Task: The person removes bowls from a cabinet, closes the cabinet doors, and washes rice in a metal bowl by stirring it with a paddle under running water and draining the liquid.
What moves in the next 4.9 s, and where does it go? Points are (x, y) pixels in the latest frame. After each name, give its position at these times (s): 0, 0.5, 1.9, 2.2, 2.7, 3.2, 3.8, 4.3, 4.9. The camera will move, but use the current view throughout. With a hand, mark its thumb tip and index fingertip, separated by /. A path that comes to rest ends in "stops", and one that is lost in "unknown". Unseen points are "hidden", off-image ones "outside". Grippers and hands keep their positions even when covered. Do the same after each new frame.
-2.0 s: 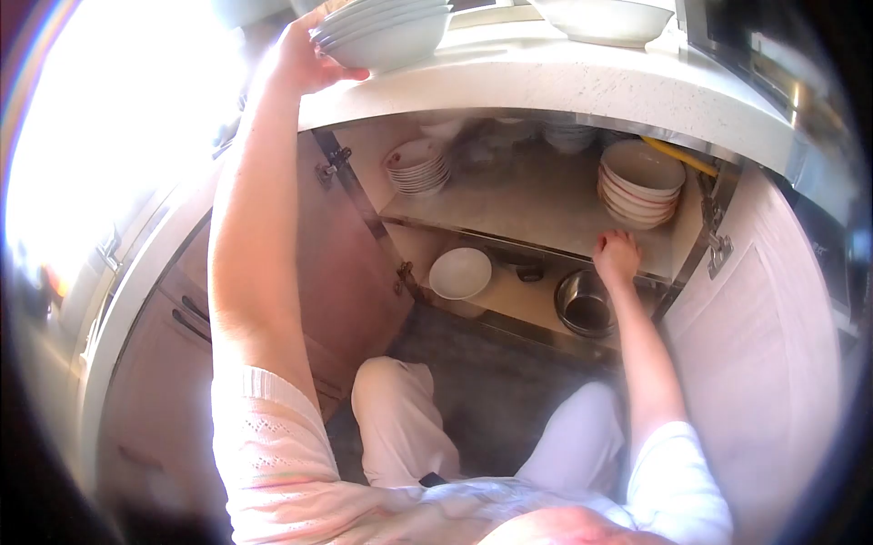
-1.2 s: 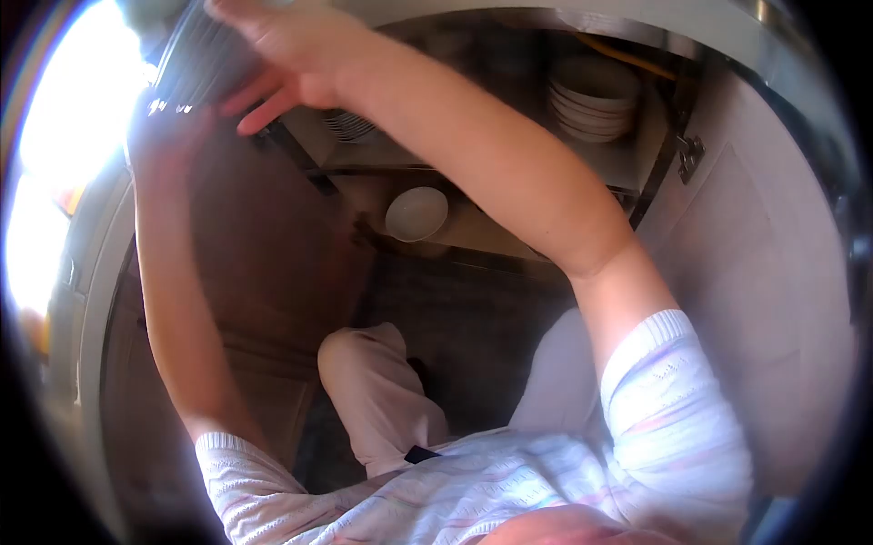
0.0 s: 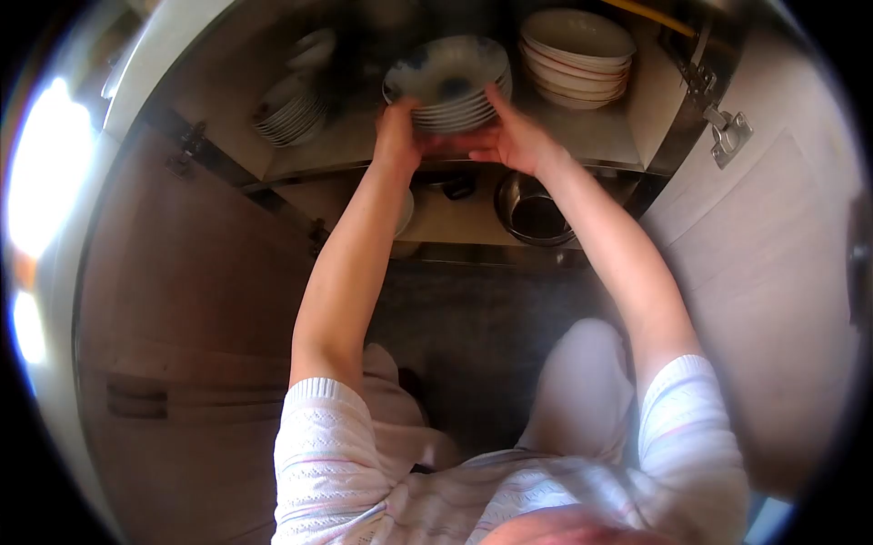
stack of blue-flowered white dishes: (447, 82) (460, 60) (461, 71) stops
dark pan with black handle: (450, 178) (450, 178) (450, 178) (450, 178) (450, 178) (450, 178) (462, 162) (440, 161) (440, 162)
left hand: (413, 97)/(419, 98) (431, 67)/(432, 68) (454, 341)/(457, 319) (438, 378)/(444, 354) (435, 436)/(443, 404) (341, 434)/(331, 403) (349, 418)/(346, 398) (361, 434)/(357, 408) (371, 446)/(362, 415)
right hand: (490, 85)/(463, 108) (480, 75)/(481, 98) (489, 87)/(493, 96) (494, 91)/(498, 99) (462, 120)/(468, 132) (455, 190)/(447, 209) (475, 182)/(461, 190) (488, 181)/(476, 191) (491, 179)/(479, 189)

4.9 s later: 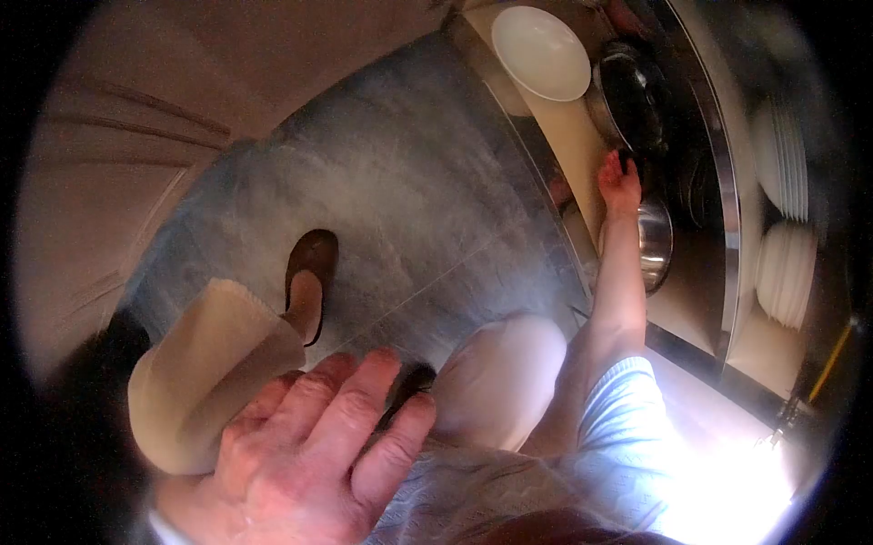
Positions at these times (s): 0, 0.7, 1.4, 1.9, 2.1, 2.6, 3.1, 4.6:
dark pan with black handle: (629, 98) (623, 89) (629, 80) (629, 95) stops
plain white bowl: (542, 53) (542, 53) (542, 53) (542, 53) (542, 53) (525, 52) (548, 20) (548, 20)
left hand: (378, 466)/(413, 414) (387, 465)/(418, 423) (399, 464)/(426, 415) (376, 445)/(433, 403) (350, 445)/(403, 407) (365, 462)/(398, 427) (381, 473)/(428, 433) (394, 421)/(469, 385)
right hand: (630, 161)/(615, 153) (642, 156)/(628, 148) (635, 121)/(618, 112) (634, 123)/(614, 114) (597, 109)/(575, 114) (537, 87)/(528, 86) (578, 140)/(560, 144) (630, 273)/(624, 262)

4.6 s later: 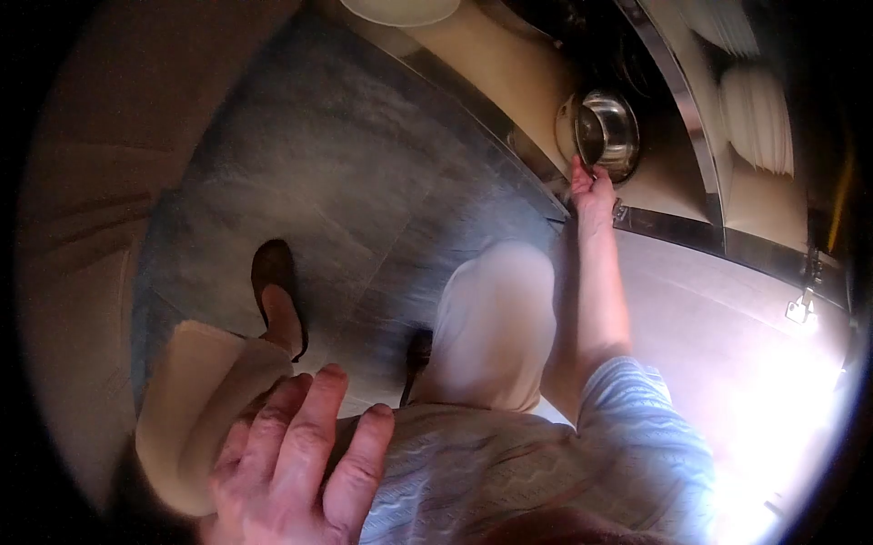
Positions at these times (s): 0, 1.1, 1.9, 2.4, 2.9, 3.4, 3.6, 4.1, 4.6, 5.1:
dark pan with black handle: (552, 14) (552, 14) (552, 14) outside outside outside outside outside outside hidden
nested small steel bowls: (604, 136) (579, 102) stops
left hand: (353, 447)/(397, 397) (277, 434)/(292, 380) (270, 423)/(301, 362) (284, 427)/(319, 359) (300, 482)/(313, 428) (441, 474)/(464, 422) (459, 451)/(477, 403) (445, 505)/(464, 445) (408, 399)/(399, 361) unknown
right hand: (595, 167)/(585, 158) (585, 71)/(589, 68) (590, 58)/(594, 51) (525, 18)/outside (525, 10)/outside (416, 64)/(408, 42) (391, 61)/(378, 50) (293, 77)/(293, 78) (523, 420)/(490, 362) outside

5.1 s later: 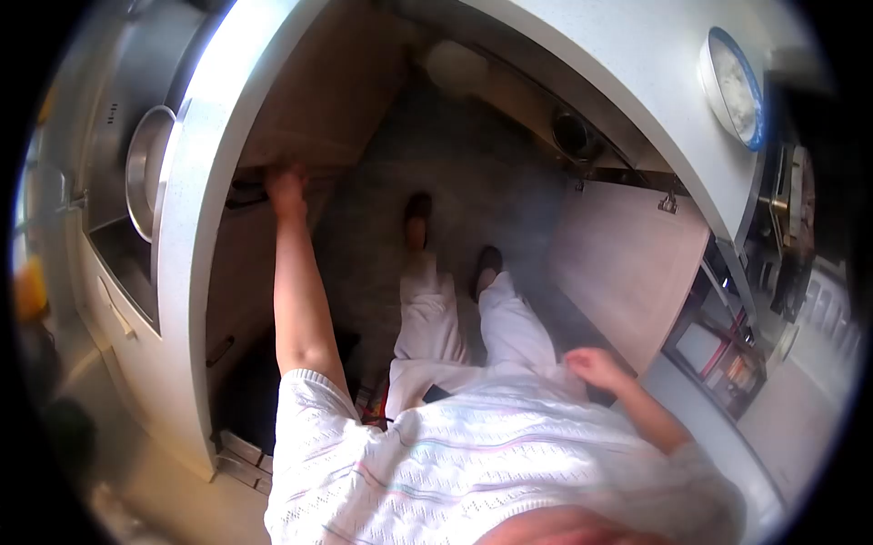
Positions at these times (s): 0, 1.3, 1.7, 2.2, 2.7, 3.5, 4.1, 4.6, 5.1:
wooden cabinet door: (321, 102) (521, 101) (440, 14) (440, 14) hidden hidden hidden hidden hidden
wooden cabinet door: (630, 266) (611, 222) (579, 137) (601, 148) hidden hidden hidden hidden hidden
left hand: (296, 165)/(283, 157) (531, 106)/(524, 97) (450, 116)/(451, 108) outside outside outside outside (127, 34)/(135, 34) outside
right hand: (570, 367)/(567, 359) (543, 261)/(543, 248) (554, 104)/(548, 114) (557, 116)/(564, 112) (611, 219)/(606, 208) (480, 29)/(472, 32) outside outside outside

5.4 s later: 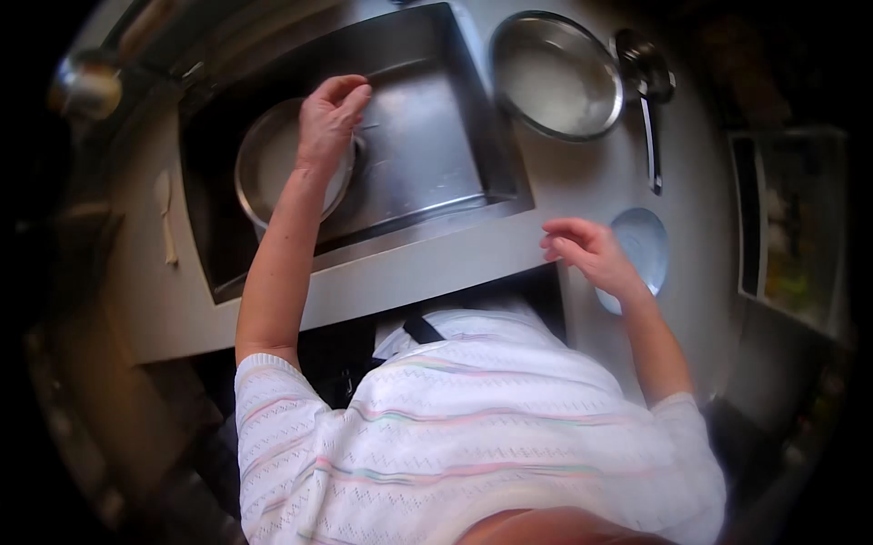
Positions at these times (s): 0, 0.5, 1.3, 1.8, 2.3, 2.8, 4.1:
steel bowl of rice: (557, 76) (557, 76) (557, 76) (538, 79) (537, 79) (546, 83) (545, 81)
white rice paddle: (166, 215) (174, 213) (632, 63) (579, 86) (556, 102) (573, 121) (551, 90)
left hand: (366, 86)/(366, 80) (183, 249)/(174, 246) (519, 122)/(520, 131) (491, 94)/(500, 109) (494, 97)/(500, 114) (503, 98)/(509, 115) (505, 96)/(511, 114)
right hand: (556, 241)/(545, 229) (501, 240)/(491, 232) (616, 122)/(605, 106) (606, 99)/(603, 92) (570, 104)/(555, 110) (609, 136)/(601, 127) (600, 113)/(587, 100)

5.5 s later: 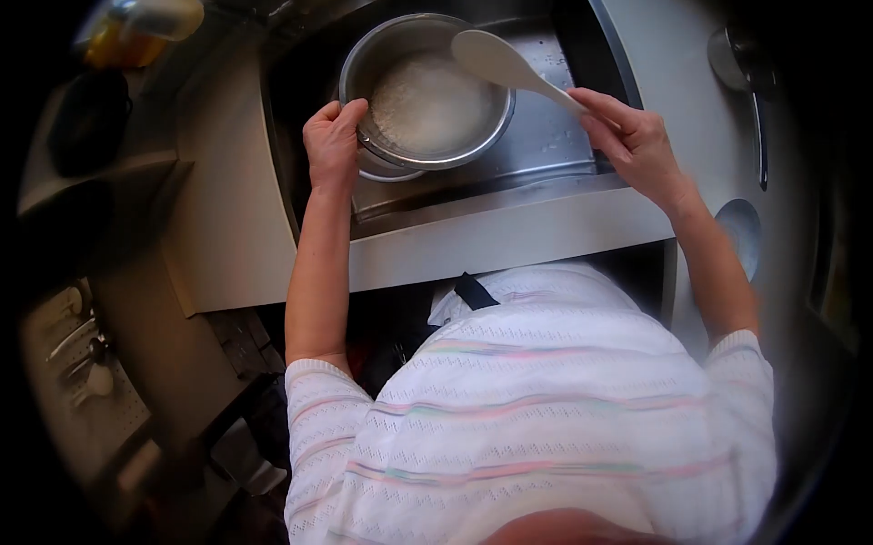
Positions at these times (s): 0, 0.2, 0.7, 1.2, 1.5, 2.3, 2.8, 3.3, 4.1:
steel bowl of rice: (427, 93) (391, 121) (354, 146) (325, 143) (319, 144) (319, 147) (307, 146) stops
white rice paddle: (518, 71) (548, 94) (555, 114) (551, 102) (552, 103) (556, 114) stops
left hand: (361, 99)/(362, 111) (331, 134)/(330, 150) (305, 160)/(308, 178) (276, 160)/(278, 166) (271, 163)/(271, 171) (274, 161)/(276, 176) (261, 159)/(265, 174) (257, 157)/(257, 167) (255, 157)/(257, 169)
right hand: (585, 122)/(569, 94) (588, 143)/(583, 120) (584, 160)/(585, 140) (585, 150)/(586, 128) (586, 151)/(586, 128) (587, 157)/(588, 137) stops

